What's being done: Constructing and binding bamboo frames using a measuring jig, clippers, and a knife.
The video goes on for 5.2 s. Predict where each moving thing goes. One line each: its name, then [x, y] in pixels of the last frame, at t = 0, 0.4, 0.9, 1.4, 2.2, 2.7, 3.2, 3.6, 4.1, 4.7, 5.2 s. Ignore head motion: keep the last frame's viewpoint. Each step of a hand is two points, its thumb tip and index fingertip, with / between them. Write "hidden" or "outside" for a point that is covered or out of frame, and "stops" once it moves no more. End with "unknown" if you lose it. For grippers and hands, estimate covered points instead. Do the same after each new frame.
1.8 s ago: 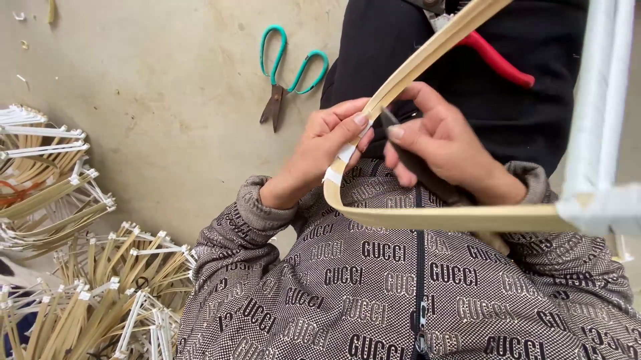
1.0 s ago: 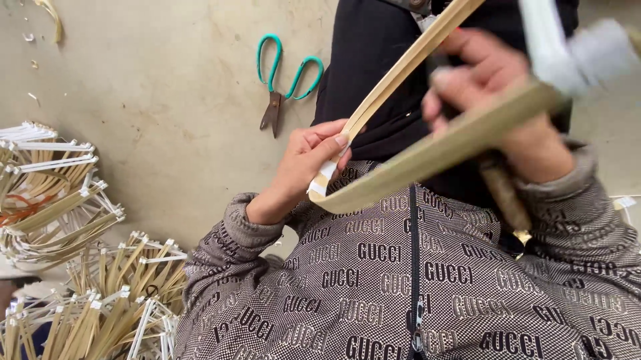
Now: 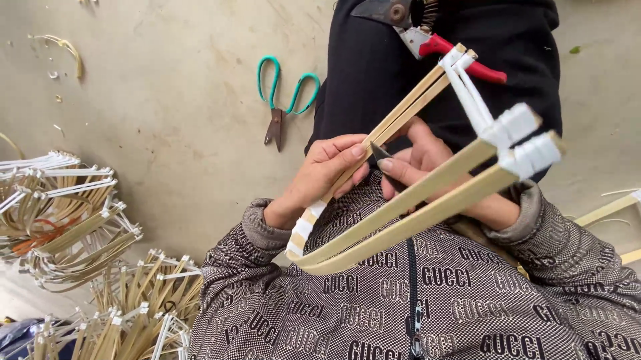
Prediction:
U-shaped bamboo frame with white binding: [411, 210] [359, 277] [443, 299] [419, 319] [428, 325] [426, 322] [385, 331] [386, 262] [399, 232] [358, 158] [156, 119]
knife with wooden handle: [416, 200] [420, 176] [405, 184] [419, 188] [398, 199] [398, 194] [423, 188] [432, 191] [410, 159] [418, 167] [426, 174]
left hand: [358, 148]/[379, 141] [332, 182]/[352, 184] [360, 155]/[381, 150] [338, 179]/[360, 173] [353, 170]/[377, 168] [346, 177]/[369, 173] [324, 196]/[345, 193] [322, 182]/[343, 183] [327, 167]/[347, 156] [322, 153]/[341, 147] [203, 114]/[208, 94]
right hand: [384, 165]/[383, 134] [402, 164]/[394, 150] [391, 168]/[387, 129] [402, 169]/[397, 150] [388, 184]/[382, 155] [386, 180]/[379, 157] [420, 157]/[412, 162] [406, 164]/[401, 147] [392, 168]/[408, 121] [379, 92]/[375, 61] [329, 92]/[322, 36]

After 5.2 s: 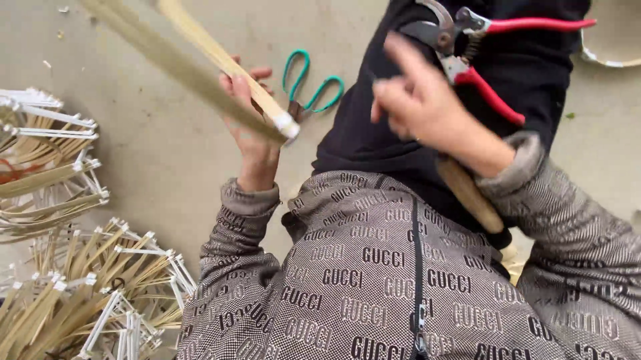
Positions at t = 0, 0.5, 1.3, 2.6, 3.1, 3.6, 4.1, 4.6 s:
U-shaped bamboo frame with white binding: [190, 65] [432, 125] [526, 111] [536, 93] [500, 128] [504, 122] [511, 126] [458, 150]
knife with wooden handle: [456, 180] [459, 166] [505, 222] [434, 189] [464, 194] [436, 203] [425, 202] [455, 204]
left hand: [242, 74]/[250, 57] [367, 63]/[366, 46] [405, 103]/[427, 90] [422, 114]/[446, 112] [400, 140]/[423, 143] [401, 141]/[422, 143] [399, 140]/[422, 147] [353, 165]/[374, 171]
right hand: [385, 82]/[388, 30] [446, 67]/[417, 56] [489, 129]/[466, 136] [428, 165]/[432, 117] [453, 166]/[451, 143] [432, 175]/[432, 145] [423, 180]/[422, 149] [453, 170]/[450, 158]

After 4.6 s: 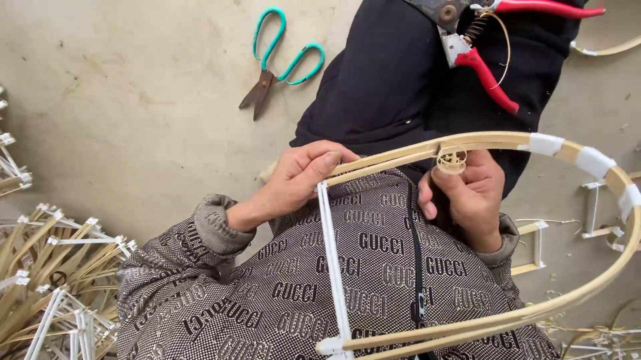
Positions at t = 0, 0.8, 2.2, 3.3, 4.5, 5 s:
U-shaped bamboo frame with white binding: [451, 145] [469, 165] [454, 124] [361, 55] [413, 238] [411, 261]
knife with wooden handle: [441, 200] [431, 151] [493, 234] [453, 193] [423, 189] [422, 198]
left hand: [336, 156]/[357, 161] [393, 136]/[410, 123] [384, 110]/[403, 95] [339, 83]/[349, 67] [390, 156]/[401, 154] [376, 160]/[388, 155]
right hand: [442, 164]/[440, 150] [415, 158]/[438, 119] [430, 128]/[446, 95] [432, 123]/[428, 98] [422, 159]/[410, 143] [417, 160]/[402, 142]

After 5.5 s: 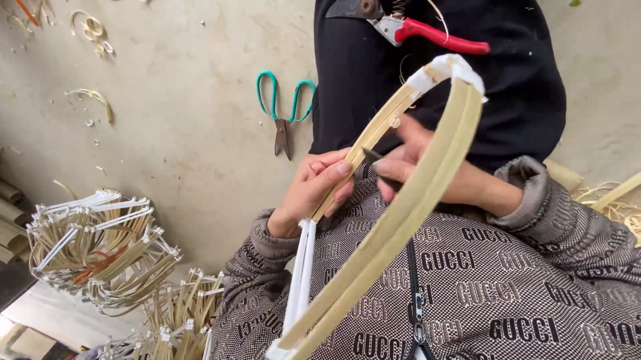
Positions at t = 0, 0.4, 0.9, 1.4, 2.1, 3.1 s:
U-shaped bamboo frame with white binding: [406, 215] [382, 214] [389, 221] [395, 229] [271, 140] [382, 122]
knife with wooden handle: [391, 178] [394, 160] [387, 161] [400, 171] [391, 128] [354, 84]
left hand: [346, 164]/[370, 152] [338, 177]/[361, 171] [337, 177]/[361, 171] [336, 180]/[359, 173] [320, 161]/[349, 153] [319, 139]/[340, 122]
right hand: [384, 162]/[372, 129] [391, 151]/[377, 147] [386, 160]/[376, 141] [393, 153]/[381, 145] [391, 127]/[374, 97] [355, 107]/[342, 63]

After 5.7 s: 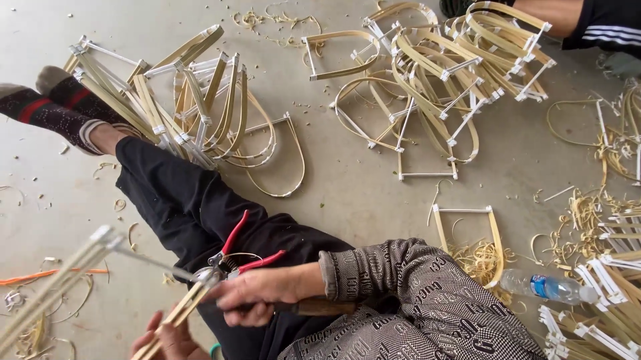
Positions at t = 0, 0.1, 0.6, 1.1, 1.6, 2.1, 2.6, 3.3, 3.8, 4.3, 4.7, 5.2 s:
U-shaped bamboo frame with white binding: hidden [105, 283] [245, 331] [274, 289] [301, 301] [331, 322] [326, 309] [331, 311] [316, 303] [226, 297] [268, 281] [202, 272]
knife with wooden handle: [290, 305] [285, 303] [314, 269] [333, 303] [334, 302] [311, 316] [320, 312] [317, 317] [343, 309] [321, 287] [331, 296] [310, 315]
right hand: [225, 301]/[201, 303] [222, 275]/[199, 289] [250, 250]/[236, 272] [265, 301]/[260, 304] [257, 307]/[246, 303] [255, 324]/[245, 319] [257, 317]/[253, 311] [256, 322]/[250, 323] [257, 299]/[246, 296] [263, 275]/[250, 271] [260, 284]/[249, 279] [270, 271]/[267, 278]

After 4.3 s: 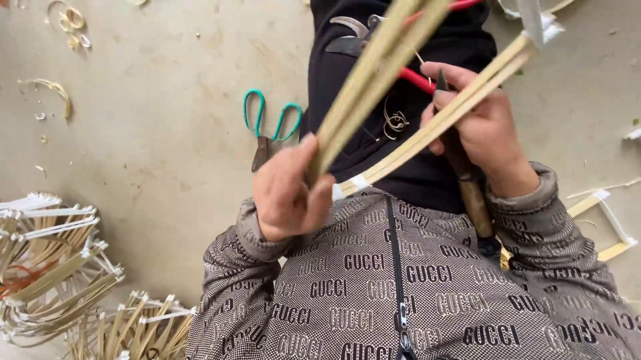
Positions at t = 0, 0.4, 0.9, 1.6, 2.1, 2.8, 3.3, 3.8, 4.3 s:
U-shaped bamboo frame with white binding: [381, 75] [451, 116] [371, 5] [524, 8] [531, 3] outside stops
knife with wooden handle: [461, 165] [459, 182] [422, 176] stops
U-shaped bamboo frame with white binding: hidden hidden hidden outside outside [446, 114] [477, 111] [422, 120] [321, 128]
left hand: [316, 164]/[298, 131] [344, 211]/[331, 185] [298, 118]/[274, 68] [348, 114]/[349, 75] [352, 114]/[358, 80] [419, 183]/[459, 125] [407, 171]/[432, 169] [327, 50]/[323, 0] [317, 56]/[314, 11]
right hand: [440, 97]/[424, 70] [424, 102]/[410, 77] [454, 101]/[432, 100] [568, 4]/[588, 3] outside [543, 125]/[549, 117] [536, 107]/[534, 88] [434, 216]/[456, 193] [340, 236]/[353, 216]

